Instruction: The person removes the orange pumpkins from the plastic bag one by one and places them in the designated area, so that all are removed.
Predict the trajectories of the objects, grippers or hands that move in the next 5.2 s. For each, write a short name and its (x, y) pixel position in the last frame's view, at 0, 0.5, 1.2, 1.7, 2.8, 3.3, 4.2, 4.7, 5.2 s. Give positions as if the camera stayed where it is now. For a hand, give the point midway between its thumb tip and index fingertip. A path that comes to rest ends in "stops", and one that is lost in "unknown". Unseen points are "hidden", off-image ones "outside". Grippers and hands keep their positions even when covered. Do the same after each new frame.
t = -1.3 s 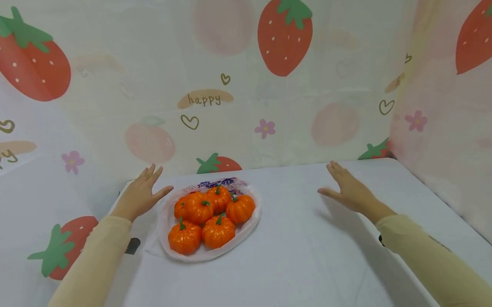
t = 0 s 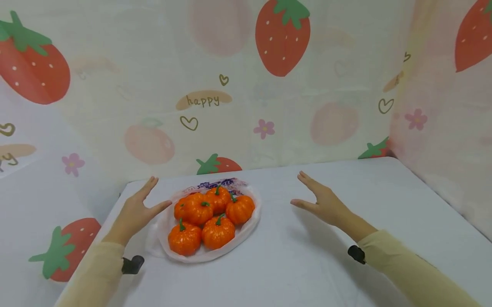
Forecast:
small orange pumpkin: (241, 209) (241, 209) (241, 209) (241, 209) (240, 210) (239, 210) (245, 201) (263, 196) (282, 195)
left hand: (168, 187) (167, 193) (170, 197) (168, 200) stops
right hand: (289, 186) (278, 190) (262, 194) (253, 196) (237, 200) (235, 201) (243, 195) (261, 191) (278, 190)

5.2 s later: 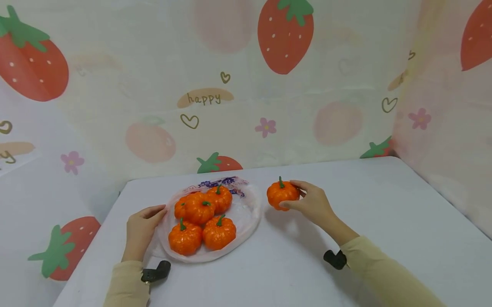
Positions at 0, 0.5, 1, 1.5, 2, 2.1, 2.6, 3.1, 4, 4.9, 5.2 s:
small orange pumpkin: (283, 195) (292, 199) (296, 200) (298, 202) stops
right hand: (279, 189) (288, 193) (292, 193) (292, 195) (294, 196) (295, 197) (295, 199) (300, 194) (280, 193) (241, 195) (228, 197)

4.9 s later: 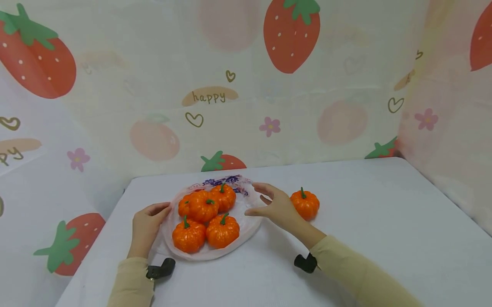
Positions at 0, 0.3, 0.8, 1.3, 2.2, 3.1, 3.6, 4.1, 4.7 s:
small orange pumpkin: (204, 207) (204, 207) (204, 207) (204, 206) (205, 203) (235, 196) (252, 199) (270, 200) (285, 202)
right hand: (245, 194) (232, 195) (214, 198) (208, 198) (205, 196) (233, 191) (248, 193) (266, 195) (281, 197)

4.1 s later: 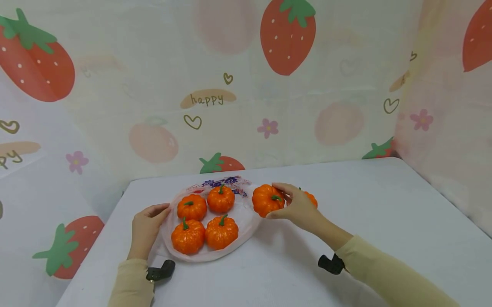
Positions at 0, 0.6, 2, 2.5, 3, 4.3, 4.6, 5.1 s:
small orange pumpkin: (268, 200) (284, 203) (333, 195) (344, 194) (348, 193) (342, 199) stops
right hand: (264, 196) (279, 198) (324, 190) (334, 189) (337, 187) (332, 193) (332, 192) (337, 186)

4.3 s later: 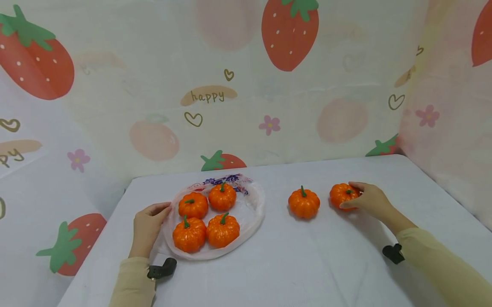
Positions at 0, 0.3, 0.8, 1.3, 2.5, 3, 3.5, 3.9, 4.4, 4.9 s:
right hand: (335, 191) (334, 190) (340, 184) (323, 190) (267, 204) (248, 212) (230, 215) (222, 217) (221, 221) (223, 222)

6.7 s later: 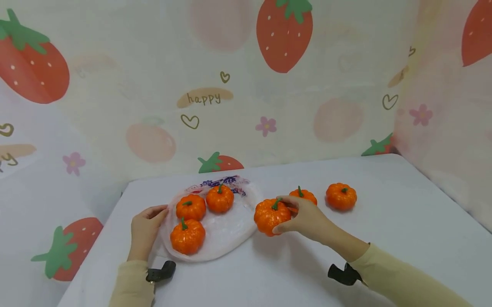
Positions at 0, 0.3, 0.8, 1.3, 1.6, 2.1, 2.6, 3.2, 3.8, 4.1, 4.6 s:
small orange pumpkin: (272, 217) (284, 218) (305, 221) (321, 222) (330, 223) (348, 218) (368, 219) (386, 206) (383, 192) (381, 191) (379, 191)
right hand: (269, 209) (281, 210) (300, 213) (315, 214) (325, 214) (342, 211) (360, 210) (379, 198) (376, 184) stops

